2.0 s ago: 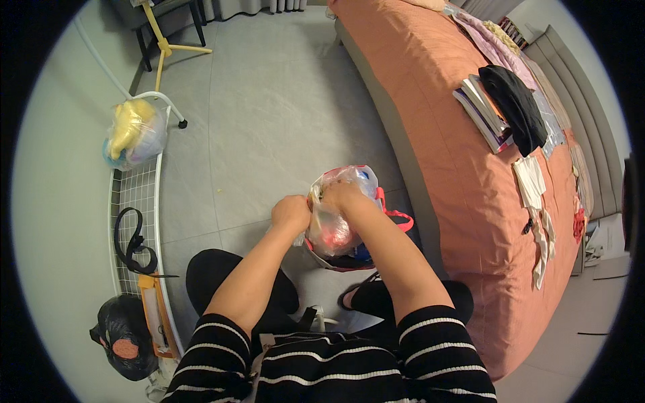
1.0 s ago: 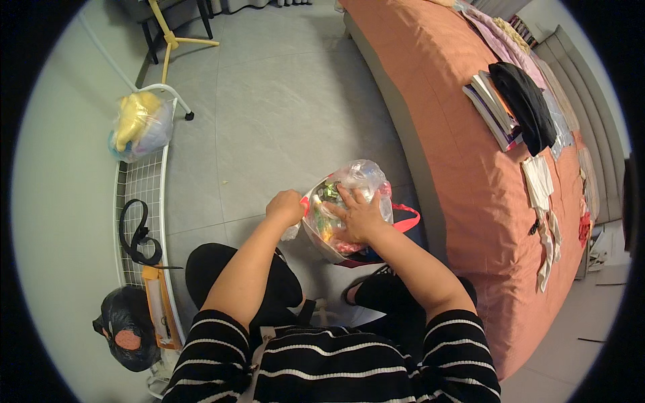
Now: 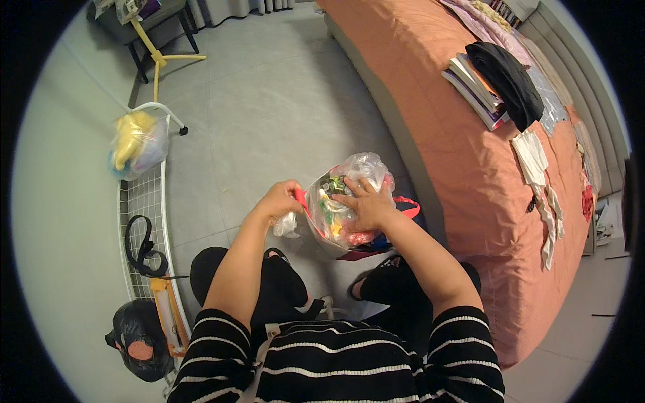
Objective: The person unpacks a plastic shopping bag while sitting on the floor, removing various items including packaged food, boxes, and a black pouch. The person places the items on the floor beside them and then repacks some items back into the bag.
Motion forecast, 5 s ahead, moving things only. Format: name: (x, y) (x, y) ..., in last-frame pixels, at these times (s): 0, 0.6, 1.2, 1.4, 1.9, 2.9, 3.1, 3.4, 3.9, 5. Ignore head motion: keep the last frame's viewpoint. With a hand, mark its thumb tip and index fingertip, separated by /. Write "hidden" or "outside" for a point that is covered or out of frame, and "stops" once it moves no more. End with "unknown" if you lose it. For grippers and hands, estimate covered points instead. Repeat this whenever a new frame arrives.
white tote bag with red handles: (349, 214) (346, 212) (340, 216) (342, 215) (337, 214) (348, 206) (348, 204) (349, 206) (351, 208) (353, 199)
clear plastic bag of small items: hidden hidden (346, 193) (346, 193) (347, 189) (335, 205) (331, 201) (335, 199) (338, 206) (345, 205)
small white plastic-wrapped bundle: (285, 225) (281, 218) (293, 210) (286, 212) hidden hidden hidden hidden hidden hidden
left hand: (305, 209)/(301, 200) (293, 172)/(286, 178) (290, 171)/(289, 173) (280, 170)/(292, 173) (282, 165)/(290, 171) (320, 193)/(320, 193) (317, 196)/(317, 197) (314, 185)/(314, 187) (311, 182)/(299, 187) (359, 188)/(352, 183)

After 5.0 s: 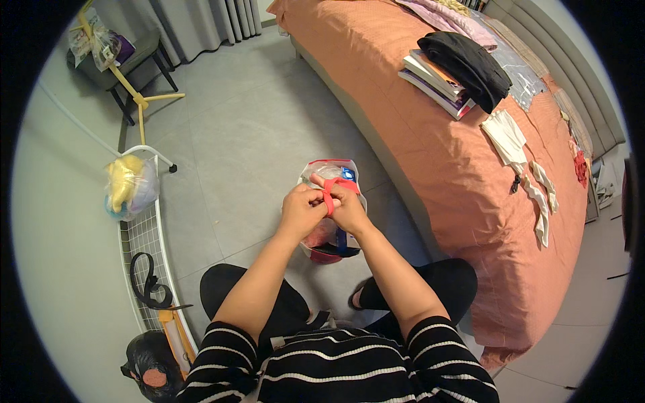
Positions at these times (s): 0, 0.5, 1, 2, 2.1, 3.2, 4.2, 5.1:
clear plastic bag of small items: (321, 220) (321, 207) (334, 202) stops
left hand: (332, 202)/(326, 198) (289, 197)/(288, 195) (332, 192)/(330, 195) (298, 176)/(300, 174) (297, 177)/(299, 174) (325, 188)/(322, 187) (329, 201)/(334, 196) (328, 221)/(327, 223)
right hand: (320, 203)/(313, 180) (357, 193)/(360, 199) (339, 191)/(333, 200) (361, 216)/(357, 222) (361, 217)/(358, 223) (336, 196)/(337, 197) (348, 210)/(353, 214) (361, 209)/(361, 209)

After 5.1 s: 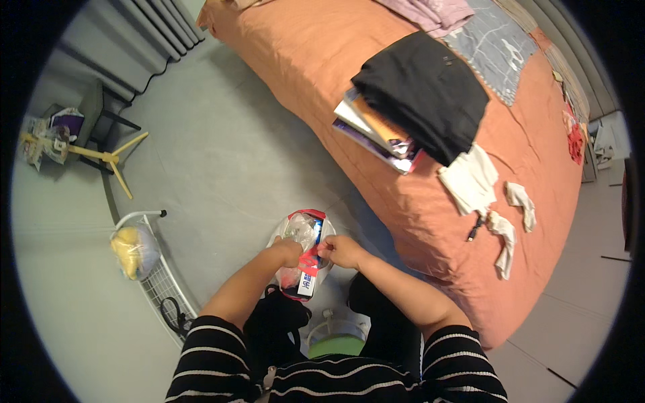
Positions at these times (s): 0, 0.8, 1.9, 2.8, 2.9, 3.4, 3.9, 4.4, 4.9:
white tote bag with red handles: (303, 254) (547, 397) hidden outside outside outside stops
clear plastic bag of small items: (296, 247) outside hidden outside outside outside outside hidden hidden
left hand: (297, 262)/(299, 260) outside unknown

